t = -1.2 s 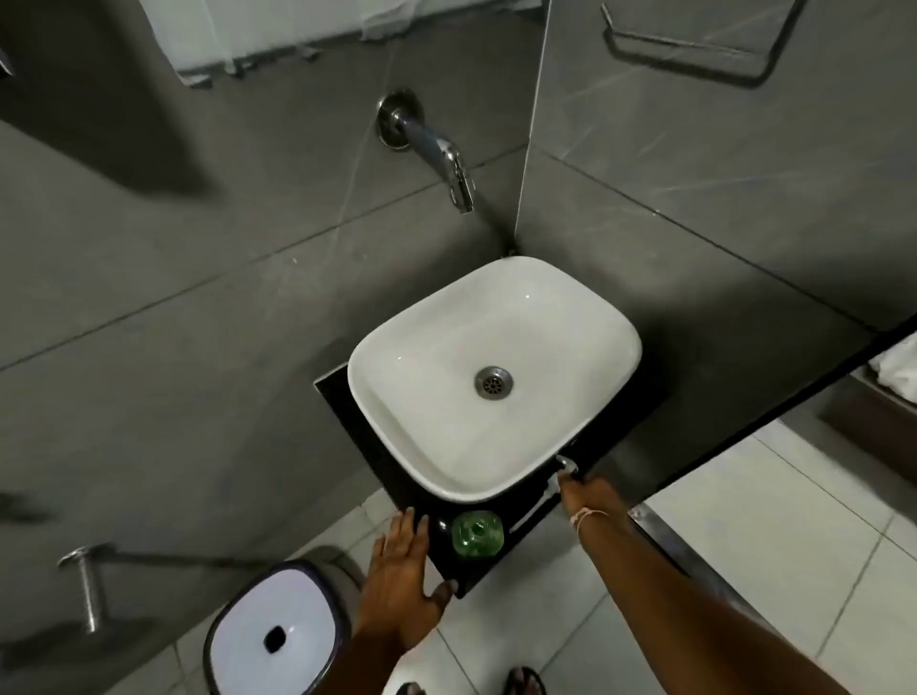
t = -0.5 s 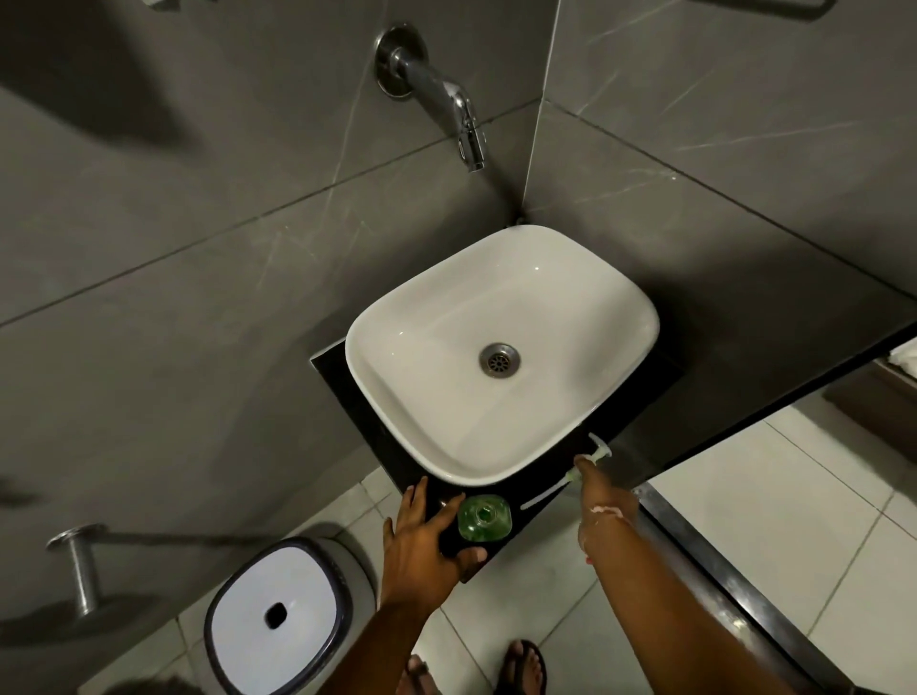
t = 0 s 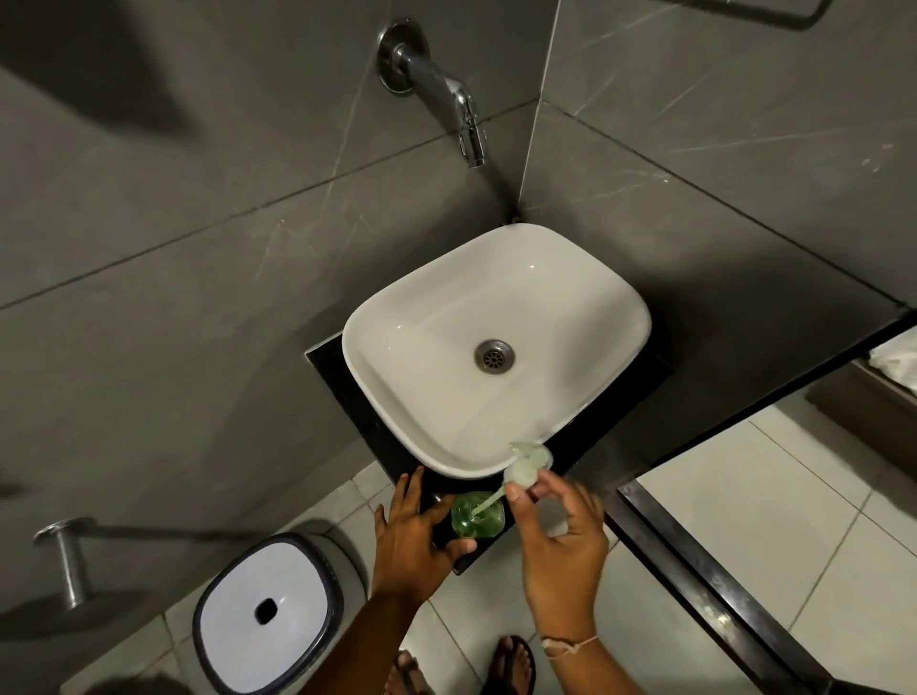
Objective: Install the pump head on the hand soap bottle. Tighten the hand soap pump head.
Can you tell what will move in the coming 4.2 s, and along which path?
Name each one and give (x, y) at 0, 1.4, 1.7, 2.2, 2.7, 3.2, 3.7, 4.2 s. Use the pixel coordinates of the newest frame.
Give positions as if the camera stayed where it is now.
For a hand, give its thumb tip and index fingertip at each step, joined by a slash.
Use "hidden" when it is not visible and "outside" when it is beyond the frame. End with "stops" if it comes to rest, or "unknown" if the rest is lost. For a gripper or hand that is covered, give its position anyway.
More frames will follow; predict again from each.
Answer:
white soap pump head with tube: (524, 467) (484, 507) (485, 507) (482, 514) (474, 510) (484, 512) stops
right hand: (509, 493)/(524, 474) (458, 519)/(489, 515) (454, 524)/(478, 487) (463, 525)/(478, 495) (458, 526)/(477, 503) (450, 523)/(491, 517) (444, 520)/(478, 496) (462, 525)/(476, 490)

